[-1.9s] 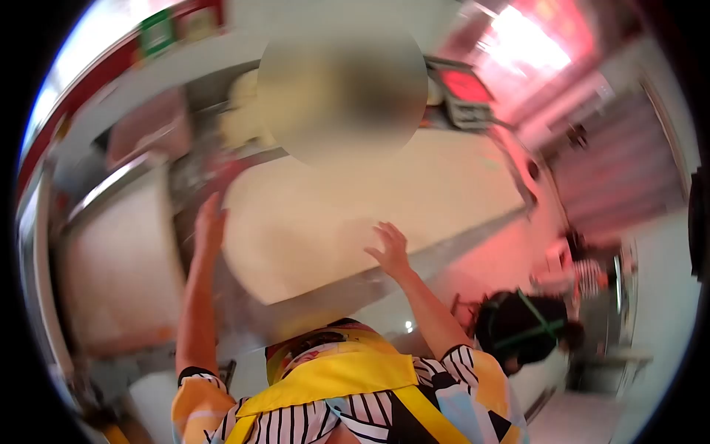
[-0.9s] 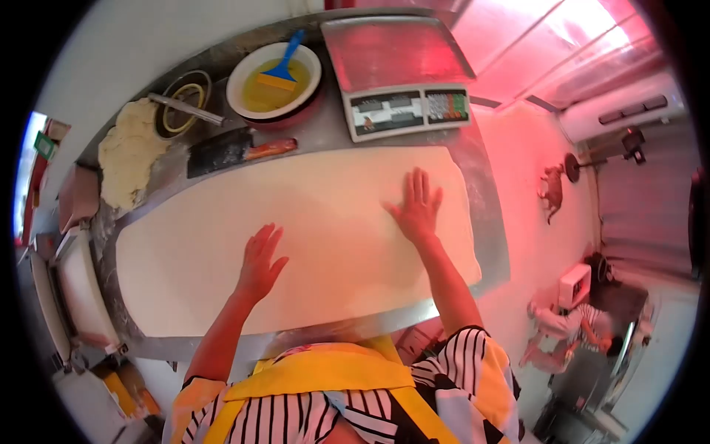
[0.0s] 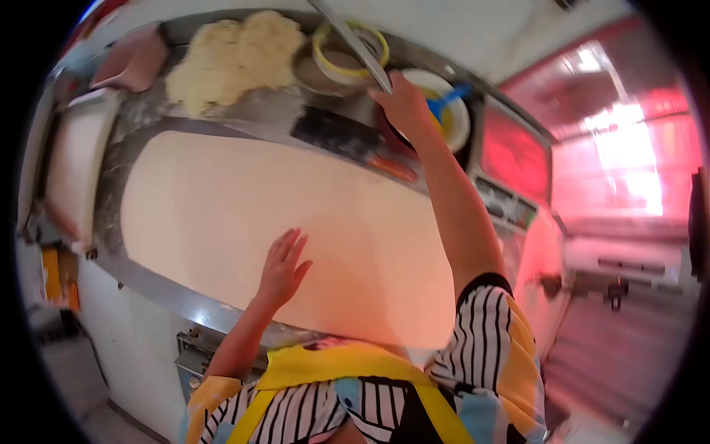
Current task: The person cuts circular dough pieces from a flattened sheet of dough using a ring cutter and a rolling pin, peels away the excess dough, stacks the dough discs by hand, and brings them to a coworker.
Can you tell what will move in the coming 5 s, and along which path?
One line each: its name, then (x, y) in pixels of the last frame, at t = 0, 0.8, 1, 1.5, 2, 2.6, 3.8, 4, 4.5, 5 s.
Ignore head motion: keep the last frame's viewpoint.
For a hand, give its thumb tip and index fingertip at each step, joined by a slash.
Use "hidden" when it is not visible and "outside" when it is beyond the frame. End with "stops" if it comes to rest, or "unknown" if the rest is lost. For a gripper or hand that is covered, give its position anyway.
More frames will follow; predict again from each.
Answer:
yellow ring cutter with metal bar handle: (351, 47) (504, 263) (497, 263) (498, 261) (464, 240) (425, 223) (332, 180) (318, 179) (264, 163) (259, 165)
left hand: (312, 264)/(309, 238) (501, 238)/(491, 239) (487, 232)/(478, 234) (474, 240)/(468, 246) (448, 209)/(437, 219) (398, 181)/(387, 192) (287, 140)/(275, 155) (277, 138)/(266, 152) (219, 128)/(211, 146) (208, 167)/(206, 182)
right hand: (376, 95)/(391, 89) (512, 282)/(517, 281) (510, 283)/(513, 279) (521, 269)/(522, 266) (491, 252)/(493, 248) (461, 243)/(463, 238) (393, 208)/(393, 201) (372, 195)/(371, 189) (326, 182)/(327, 174) (310, 145)/(311, 144)

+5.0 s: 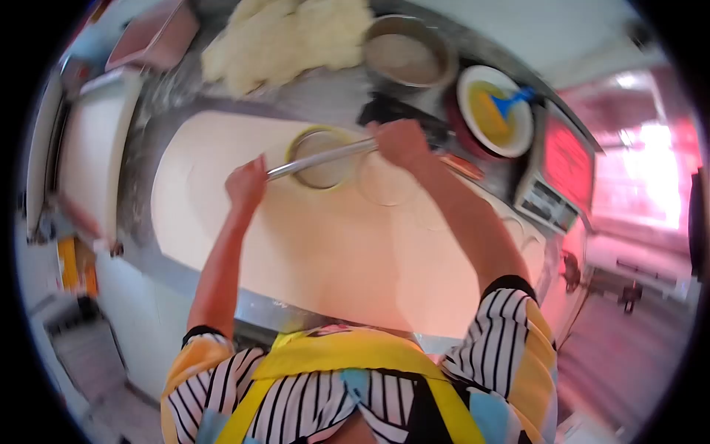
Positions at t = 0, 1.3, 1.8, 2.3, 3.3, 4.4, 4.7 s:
yellow ring cutter with metal bar handle: (321, 158) (518, 309) (501, 288) (497, 339) (457, 321) (425, 283) (411, 259)
left hand: (260, 158)/(257, 175) (516, 275)/(502, 277) (487, 264)/(473, 269) (498, 312)/(484, 315) (438, 300)/(424, 307) (396, 244)/(379, 252) (382, 219)/(365, 230)
right hand: (382, 141)/(382, 139) (530, 327)/(534, 328) (523, 292)/(524, 290) (507, 351)/(509, 351) (482, 324)/(484, 325) (466, 299)/(468, 296) (451, 273)/(451, 270)

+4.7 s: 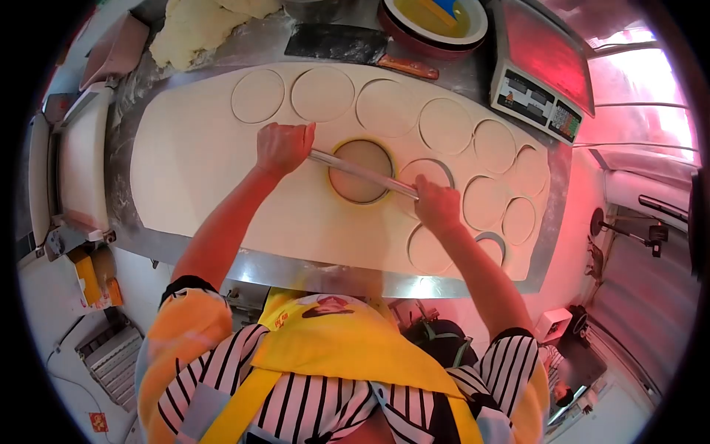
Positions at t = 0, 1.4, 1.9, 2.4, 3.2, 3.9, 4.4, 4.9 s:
yellow ring cutter with metal bar handle: (361, 171) (301, 230) (281, 173) (284, 158) (216, 204) (214, 227) (191, 212) (178, 157)
left hand: (311, 128)/(299, 145) (254, 196)/(243, 210) (232, 134)/(223, 149) (228, 147)/(224, 166) (172, 179)/(171, 192) (173, 207)/(174, 219) (159, 210)/(161, 224) (152, 125)/(149, 136)
right hand: (422, 186)/(421, 182) (361, 245)/(362, 244) (350, 204)/(350, 198) (347, 152)/(346, 147) (278, 210)/(278, 207) (260, 226)/(260, 223) (232, 191)/(231, 187) (218, 170)/(220, 167)

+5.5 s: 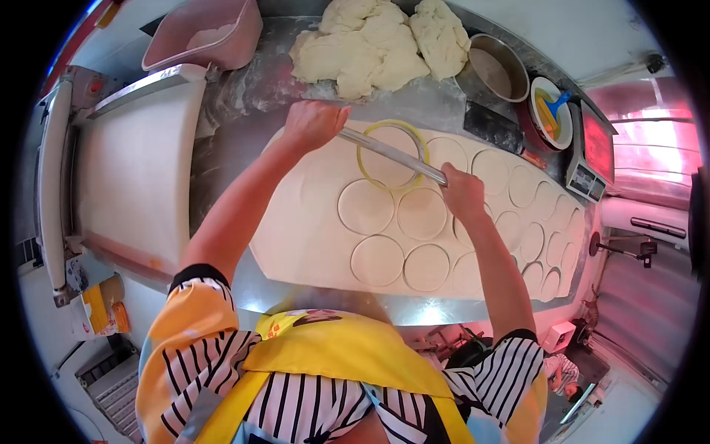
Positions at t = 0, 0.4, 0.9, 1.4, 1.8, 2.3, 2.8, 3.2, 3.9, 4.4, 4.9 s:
yellow ring cutter with metal bar handle: (393, 154) (389, 156) (318, 151) (312, 194) (309, 210) (328, 267) (324, 259) (334, 212) (395, 12) stops
left hand: (347, 112)/(328, 125) (340, 129)/(328, 146) (267, 113)/(256, 128) (251, 164)/(242, 179) (254, 172)/(246, 187) (271, 245)/(262, 256) (269, 236)/(262, 248) (214, 222)/(210, 219) (324, 189)/(327, 181) (471, 246)/(474, 228) (493, 243)/(481, 225)
right hand: (444, 183)/(445, 179) (440, 147)/(440, 144) (370, 155)/(370, 151) (369, 204)/(367, 199) (357, 215)/(357, 213) (378, 286)/(378, 282) (371, 269)/(371, 265) (392, 222)/(390, 215) (532, 235)/(545, 232) (571, 282)/(566, 286) (512, 287)/(513, 274)

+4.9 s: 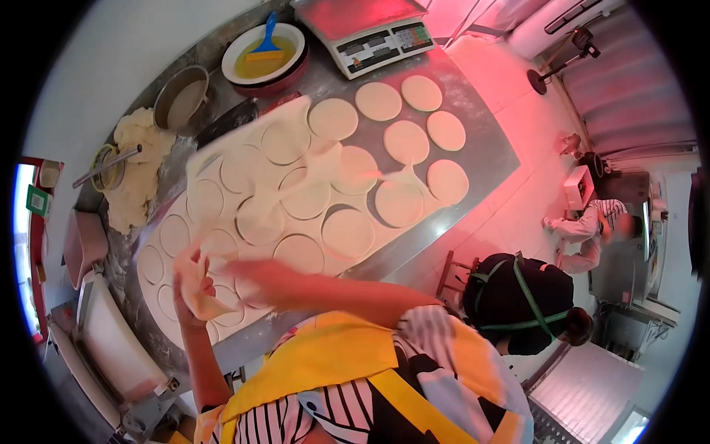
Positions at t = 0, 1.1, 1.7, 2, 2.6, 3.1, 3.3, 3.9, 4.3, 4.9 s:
flattened dough sheet: (272, 211) (221, 241) (204, 267) (192, 282) (174, 271) (133, 293) (142, 296) (152, 363) (156, 348) (91, 268)
left hand: (171, 272)/(193, 251) (176, 282)/(203, 279) (137, 326)/(156, 316) (147, 333)/(160, 320) (162, 308)/(157, 299) (87, 328)/(88, 314) (108, 316)/(111, 301) (114, 376)/(109, 360) (132, 363)/(135, 348) (57, 305)/(61, 289)
right hand: (253, 275)/(243, 263) (203, 307)/(197, 289) (197, 250)/(193, 241) (194, 323)/(175, 299) (130, 337)/(122, 323) (207, 176)/(205, 165) (106, 253)/(109, 250) (164, 294)/(146, 278) (140, 378)/(125, 360) (112, 310)/(111, 303)

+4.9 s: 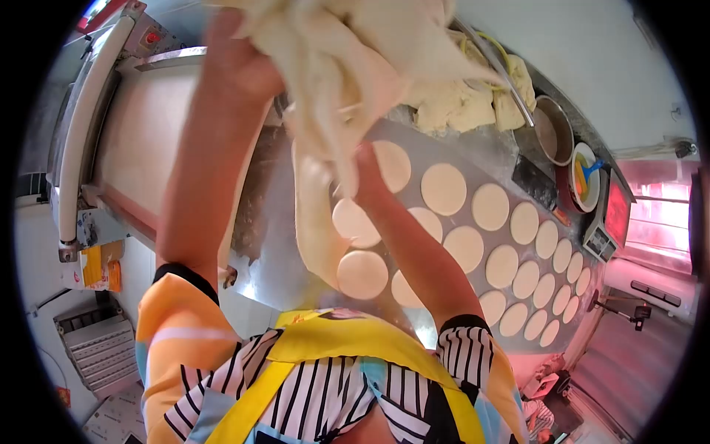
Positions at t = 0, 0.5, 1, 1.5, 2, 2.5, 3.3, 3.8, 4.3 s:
flattened dough sheet: (338, 67) (368, 68) (383, 77) (379, 78) stops
left hand: (294, 11)/(335, 18) (318, 95)/(308, 78) (386, 93)/(381, 61) (369, 101)/(358, 68) (372, 102)/(364, 71) (341, 158)/(333, 134) (427, 233)/(426, 217) (419, 234)/(417, 222) (282, 285)/(278, 274)
right hand: (320, 157)/(319, 142) (415, 31)/(403, 29) (297, 10)/(299, 11) (305, 49)/(305, 46) (322, 8)/(319, 9) (441, 153)/(437, 153) (597, 288)/(596, 288) (568, 289)/(565, 286) (398, 243)/(396, 244)

